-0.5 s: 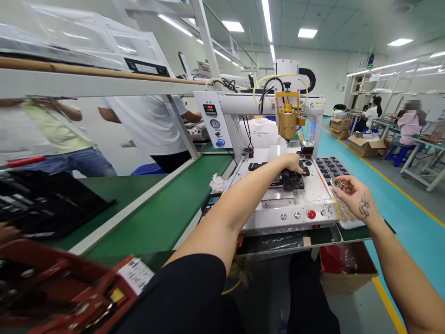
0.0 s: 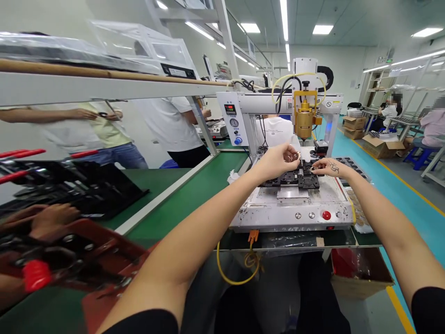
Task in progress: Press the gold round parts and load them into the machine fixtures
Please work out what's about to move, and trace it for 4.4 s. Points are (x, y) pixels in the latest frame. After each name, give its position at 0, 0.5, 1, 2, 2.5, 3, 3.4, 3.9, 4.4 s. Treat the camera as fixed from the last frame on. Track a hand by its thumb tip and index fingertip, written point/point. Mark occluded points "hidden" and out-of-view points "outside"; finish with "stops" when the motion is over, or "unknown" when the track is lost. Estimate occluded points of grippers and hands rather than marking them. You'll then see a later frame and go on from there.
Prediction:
gold round part: (312, 169) (313, 170) (300, 163) stops
gold round part: (293, 157) (265, 184) (293, 255) (258, 263) (261, 262) (257, 264) (268, 252) (266, 260) (261, 265)
small brown disc: hidden hidden hidden hidden hidden hidden hidden (294, 250) (292, 262)
left hand: (299, 163)/(296, 157) (272, 192)/(272, 182) (296, 264)/(296, 252) (266, 275)/(266, 262) (270, 275)/(272, 263) (267, 278)/(269, 267) (278, 261)/(276, 253) (277, 271)/(274, 254) (265, 264)/(275, 254)
right hand: (312, 171)/(313, 169) (311, 169)/(313, 169) (341, 210)/(351, 210) (287, 246)/(285, 246) (276, 250)/(275, 244) (282, 266)/(275, 267) (303, 260)/(298, 260) (294, 246)/(294, 244) (291, 258)/(297, 260)

